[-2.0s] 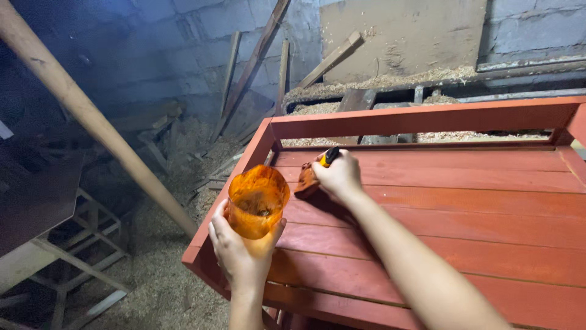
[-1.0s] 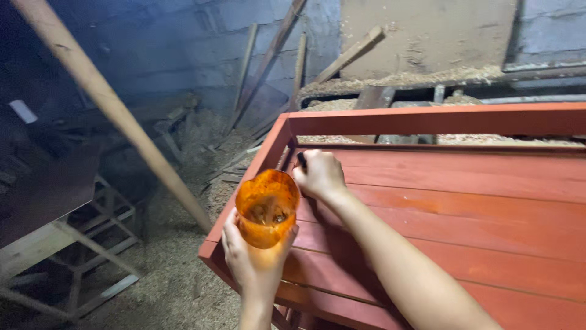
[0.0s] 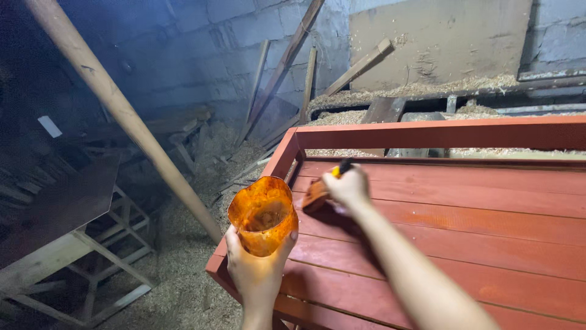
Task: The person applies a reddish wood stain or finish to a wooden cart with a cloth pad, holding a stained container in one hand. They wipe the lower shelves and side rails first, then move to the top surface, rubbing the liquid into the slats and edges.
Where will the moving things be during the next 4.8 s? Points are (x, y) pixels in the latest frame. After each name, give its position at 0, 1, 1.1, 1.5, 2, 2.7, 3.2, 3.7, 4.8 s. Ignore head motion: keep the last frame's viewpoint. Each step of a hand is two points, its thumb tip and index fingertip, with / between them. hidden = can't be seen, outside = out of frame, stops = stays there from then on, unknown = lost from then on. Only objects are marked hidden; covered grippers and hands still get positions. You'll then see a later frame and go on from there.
orange-stained plastic cup: (263, 217) (275, 218) (281, 216) (306, 204) (309, 204) (350, 202) (367, 195) (368, 168) (312, 188)
cloth-wrapped brush with yellow and black handle: (326, 184) (320, 179) (327, 180) (361, 181) (405, 184) outside (514, 194) (431, 206) (428, 171)
left hand: (293, 230)/(246, 218) (303, 232)/(253, 215) (308, 232)/(258, 214) (329, 222)/(281, 201) (332, 222)/(286, 200) (365, 230)/(321, 183) (373, 213)/(345, 164) (342, 178)/(360, 137) (335, 212)/(290, 181)
right hand: (325, 174)/(329, 177) (318, 172)/(331, 172) (324, 173)/(336, 174) (362, 175)/(369, 174) (407, 178)/(416, 184) outside (521, 187)/(517, 181) (440, 199)/(437, 197) (429, 165)/(440, 169)

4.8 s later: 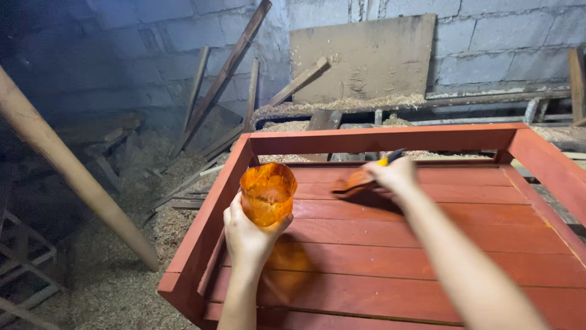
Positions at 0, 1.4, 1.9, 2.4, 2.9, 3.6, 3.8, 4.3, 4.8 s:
orange-stained plastic cup: (267, 195) (278, 198) (284, 199) (282, 204) (261, 221) (253, 226) (250, 228) stops
cloth-wrapped brush with yellow and black handle: (368, 174) (445, 205) (494, 188) (429, 186) (348, 182) (339, 193) (277, 198) (376, 201) (262, 195)
left hand: (292, 217)/(244, 189) (305, 222)/(263, 199) (309, 223)/(268, 200) (307, 227)/(265, 204) (286, 243)/(237, 219) (280, 240)/(242, 229) (277, 240)/(240, 228) (272, 241)/(237, 225) (274, 243)/(235, 226)
right hand: (369, 169)/(377, 172) (435, 221)/(432, 209) (485, 194)/(480, 184) (438, 198)/(424, 188) (346, 196)/(338, 194) (354, 200)/(340, 198) (299, 203)/(278, 201) (385, 210)/(373, 207) (278, 202)/(260, 198)

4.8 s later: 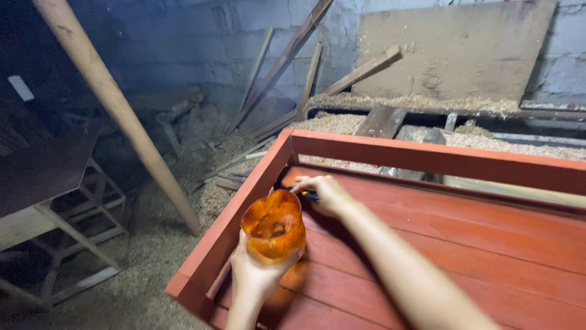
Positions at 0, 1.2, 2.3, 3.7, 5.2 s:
orange-stained plastic cup: (274, 227) (279, 226) (288, 222) (292, 215) outside
cloth-wrapped brush with yellow and black handle: (299, 191) (451, 223) (496, 210) (328, 208) outside
left hand: (300, 249)/(265, 221) (306, 249)/(272, 225) (313, 244)/(275, 221) (317, 237)/(274, 207) outside
right hand: (315, 200)/(297, 193) (465, 242)/(440, 228) (499, 224)/(476, 208) (336, 220)/(323, 210) outside

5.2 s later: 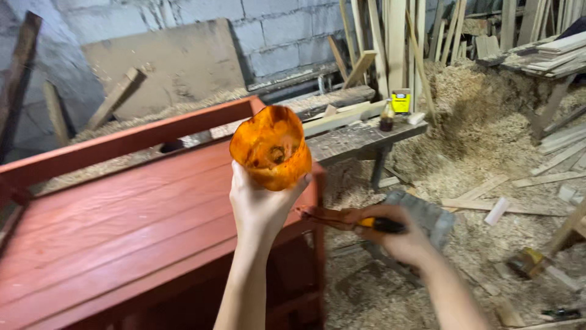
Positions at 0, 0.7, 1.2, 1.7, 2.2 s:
orange-stained plastic cup: (272, 149) (359, 151) (316, 121) (281, 150) (284, 177)
cloth-wrapped brush with yellow and black handle: (353, 220) (411, 167) (353, 124) (308, 119) (286, 161)
left hand: (304, 174)/(257, 147) (380, 167)/(342, 150) (332, 132)/(299, 126) (296, 153)/(269, 150) (292, 178)/(272, 178)
right hand: (359, 231)/(353, 219) (410, 166)/(410, 160) (354, 125)/(355, 121) (315, 118)/(313, 115) (284, 161)/(282, 159)

